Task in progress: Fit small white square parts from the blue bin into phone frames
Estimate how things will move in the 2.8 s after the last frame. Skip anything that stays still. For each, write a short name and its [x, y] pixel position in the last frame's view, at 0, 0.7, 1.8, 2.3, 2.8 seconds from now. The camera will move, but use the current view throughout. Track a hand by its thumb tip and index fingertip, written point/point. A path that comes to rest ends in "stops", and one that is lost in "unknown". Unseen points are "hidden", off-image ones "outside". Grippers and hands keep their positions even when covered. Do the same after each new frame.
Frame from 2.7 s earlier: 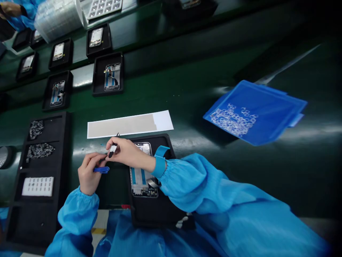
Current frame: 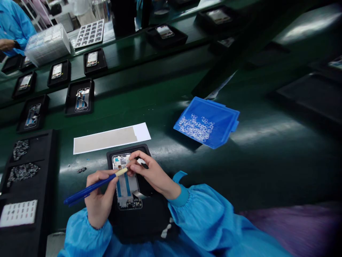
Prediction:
blue pen tool with cream tip: [96, 186] [99, 171] [98, 170] [97, 167] [110, 158]
black tweezers: [142, 163] [141, 165] [173, 160] [161, 151] [142, 150]
left hand: [114, 177]/[106, 177] [113, 171]/[103, 169] [109, 166]/[100, 164] [112, 165]/[101, 161] [122, 157]/[119, 152]
right hand: [129, 166]/[130, 161] [127, 175]/[131, 162] [165, 151]/[168, 144] [161, 147]/[150, 143] [138, 157]/[132, 149]

